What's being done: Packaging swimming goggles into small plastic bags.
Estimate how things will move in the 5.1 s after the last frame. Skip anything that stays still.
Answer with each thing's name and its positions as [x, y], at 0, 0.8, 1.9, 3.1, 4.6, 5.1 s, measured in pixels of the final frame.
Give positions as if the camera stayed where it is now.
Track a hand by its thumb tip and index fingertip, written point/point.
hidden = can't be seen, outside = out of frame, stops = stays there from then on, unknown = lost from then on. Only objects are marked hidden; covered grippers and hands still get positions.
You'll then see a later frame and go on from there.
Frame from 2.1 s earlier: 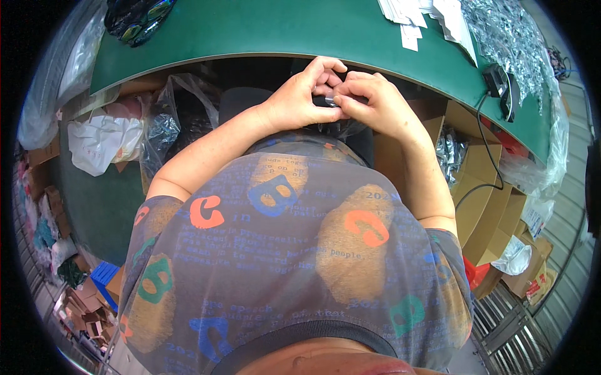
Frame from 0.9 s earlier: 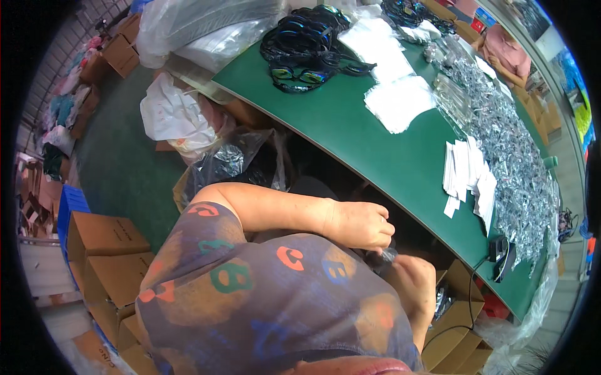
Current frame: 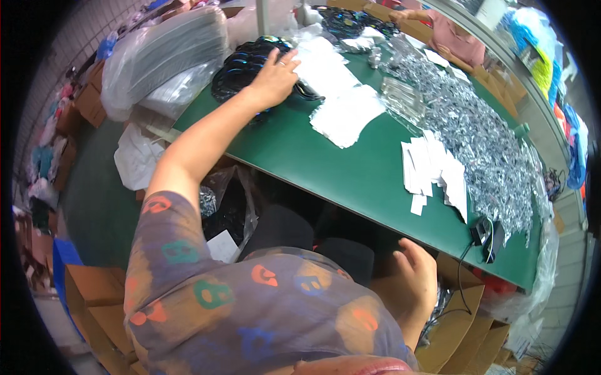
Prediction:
black swimming goggles with mirrored lenses: [293, 84] [340, 181] [322, 143] [348, 175] [348, 190] [362, 194]
clear moulded plastic insert: hidden hidden [399, 107] [344, 178] [343, 191] [359, 192]
small clear accessory packet: hidden hidden hidden hidden [485, 189] [355, 195]
left hand: [288, 82]/[290, 78] [333, 182]/[329, 174] [320, 143]/[329, 143] [349, 167]/[365, 170] [347, 186]/[352, 184] [351, 184]/[364, 188]
right hand: [397, 255]/[404, 242] [384, 198]/[391, 175] [411, 108]/[415, 109] [381, 170]/[354, 152] [482, 186]/[485, 185] [356, 215]/[357, 206]

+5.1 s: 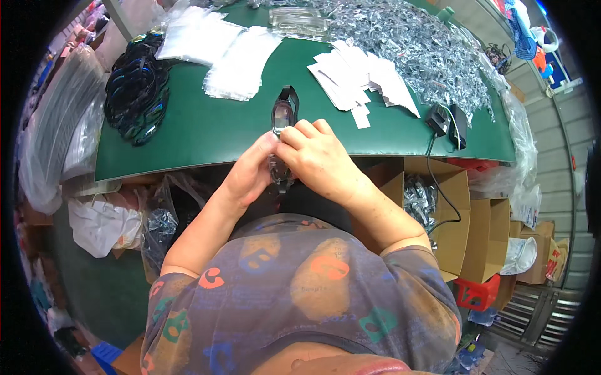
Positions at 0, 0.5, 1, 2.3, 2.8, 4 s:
black swimming goggles with mirrored lenses: [282, 141] [276, 147] [275, 145] [247, 137] [253, 139] [251, 154]
clear moulded plastic insert: [282, 139] [276, 142] [275, 142] [240, 139] [256, 143] [252, 157]
small clear accessory packet: [280, 143] [275, 152] [272, 155] [237, 173] [259, 168] [248, 183]
white folded paper slip: hidden [361, 82] [363, 76] [232, 127] [255, 133] [249, 147]
left hand: [269, 135]/[286, 131] [274, 154]/[286, 145] [279, 159]/[284, 140] [237, 147]/[249, 132] [260, 155]/[259, 126] [255, 172]/[257, 154]
right hand: [293, 163]/[288, 153] [358, 90]/[368, 90] [367, 87]/[370, 84] [275, 146]/[262, 145] [269, 94]/[274, 81] [263, 112]/[269, 99]

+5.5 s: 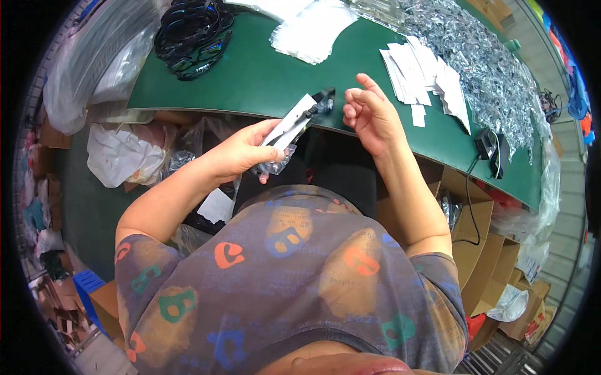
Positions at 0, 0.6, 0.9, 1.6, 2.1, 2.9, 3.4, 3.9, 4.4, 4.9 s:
black swimming goggles with mirrored lenses: [286, 135] [276, 140] [268, 139] [276, 153] [239, 161] [267, 150] [274, 155] [272, 150] [271, 156] [272, 165]
clear moulded plastic insert: [285, 139] [272, 138] [267, 142] [250, 153] [238, 161] hidden hidden hidden hidden [272, 164]
small clear accessory packet: [276, 163] [258, 167] [252, 166] [253, 185] [217, 189] [248, 178] [256, 182] [254, 174] [250, 182] [249, 194]
white folded paper slip: [287, 125] [285, 126] [278, 124] [280, 153] [245, 150] [270, 142] [277, 151] [275, 142] [272, 155] [275, 166]
left hand: [285, 156]/[294, 130] [273, 159]/[286, 140] [266, 158]/[278, 136] [263, 182]/[277, 153] [229, 182]/[243, 162] [255, 172]/[269, 146] [267, 176]/[278, 158] [264, 169]/[272, 146] [249, 174]/[265, 145] [259, 189]/[270, 165]
right hand: [352, 90]/[351, 81] [308, 152]/[324, 129] [339, 138]/[336, 126] [332, 84]/[335, 88] [299, 187]/[299, 187] [316, 123]/[307, 106] [320, 119]/[311, 113] [322, 136]/[318, 123] [322, 131]/[315, 126] [319, 136]/[312, 129]

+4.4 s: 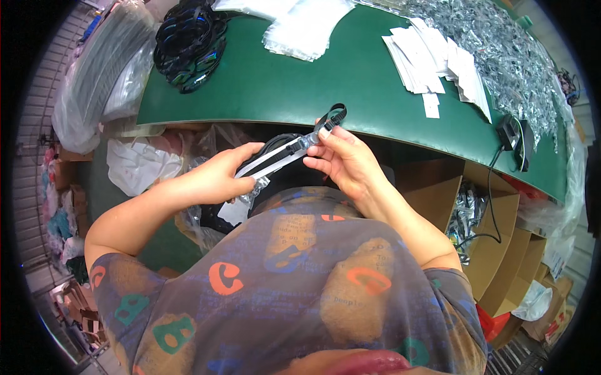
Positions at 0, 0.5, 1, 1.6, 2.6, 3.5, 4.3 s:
black swimming goggles with mirrored lenses: [272, 162] [274, 172] [279, 153] [275, 142] [274, 145] [284, 143] [303, 112]
clear moulded plastic insert: hidden [274, 171] [284, 155] [279, 142] [286, 133] [299, 142] hidden
small clear accessory packet: [254, 190] [252, 203] [269, 178] [264, 162] hidden hidden hidden
white folded paper slip: [274, 161] [277, 172] [289, 148] [282, 145] [282, 141] [301, 143] [319, 118]
left hand: [251, 183]/[267, 151] [259, 199]/[273, 171] [271, 174]/[288, 159] [273, 151]/[283, 148] [265, 99]/[300, 146] [275, 155]/[283, 141] [299, 79]/[307, 80]
right hand: [324, 132]/[317, 127] [321, 137]/[315, 130] [329, 109]/[319, 89] [307, 129]/[297, 116] [306, 158]/[296, 136] [295, 182]/[295, 152] [304, 139]/[304, 101]

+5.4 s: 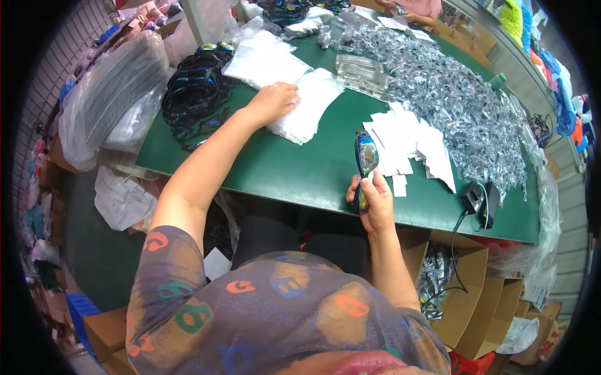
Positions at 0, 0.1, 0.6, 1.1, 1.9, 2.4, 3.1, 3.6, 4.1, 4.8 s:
black swimming goggles with mirrored lenses: [363, 172] [364, 173] [384, 173] [383, 175] [346, 189] [342, 180] [326, 187] [346, 190] [347, 191] [327, 208]
clear moulded plastic insert: hidden hidden hidden hidden hidden [358, 174] [339, 182] [363, 186] [358, 184] hidden
white folded paper slip: [371, 174] [370, 176] hidden hidden [353, 195] [349, 193] [338, 196] [361, 201] hidden hidden
small clear plastic bag: [308, 106] [307, 106] [333, 148] [323, 179] [310, 208] [309, 193] [311, 203] [322, 193] [321, 170] [315, 159]
left hand: [296, 100]/[296, 95] [294, 105]/[295, 102] [317, 180]/[325, 164] [293, 200]/[298, 194] [310, 196]/[307, 195] [314, 197]/[308, 195] [314, 202]/[312, 198] [310, 193]/[308, 185] [307, 162]/[309, 157] [316, 195]/[318, 191]
right hand: [363, 180]/[359, 166] [362, 180]/[359, 168] [393, 179]/[375, 166] [392, 183]/[378, 167] [338, 200]/[338, 181] [324, 202]/[334, 180] [326, 209]/[332, 187] [331, 209]/[343, 190] [331, 214]/[347, 191] [327, 199]/[320, 191]

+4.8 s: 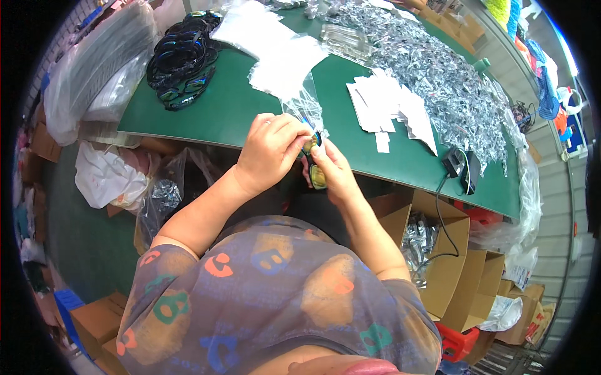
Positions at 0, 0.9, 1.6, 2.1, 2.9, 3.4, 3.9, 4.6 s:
black swimming goggles with mirrored lenses: [313, 157] [320, 162] [314, 158] [310, 155] [301, 159] [315, 149] [313, 146] [325, 141]
small clear plastic bag: [302, 106] [284, 120] [277, 113] [290, 110] [284, 126] [319, 112] [305, 107] [319, 125]
left hand: [304, 139]/[306, 134] [299, 150]/[298, 146] [301, 157]/[303, 151] [296, 162]/[297, 158] [300, 133]/[313, 138] [295, 164]/[294, 142] [298, 144]/[300, 141] [323, 182]/[330, 157]
right hand: [314, 147]/[305, 141] [333, 150]/[310, 154] [315, 167]/[313, 147] [314, 151]/[304, 146] [310, 188]/[325, 143] [315, 173]/[318, 148] [318, 169]/[336, 137] [341, 153]/[340, 150]

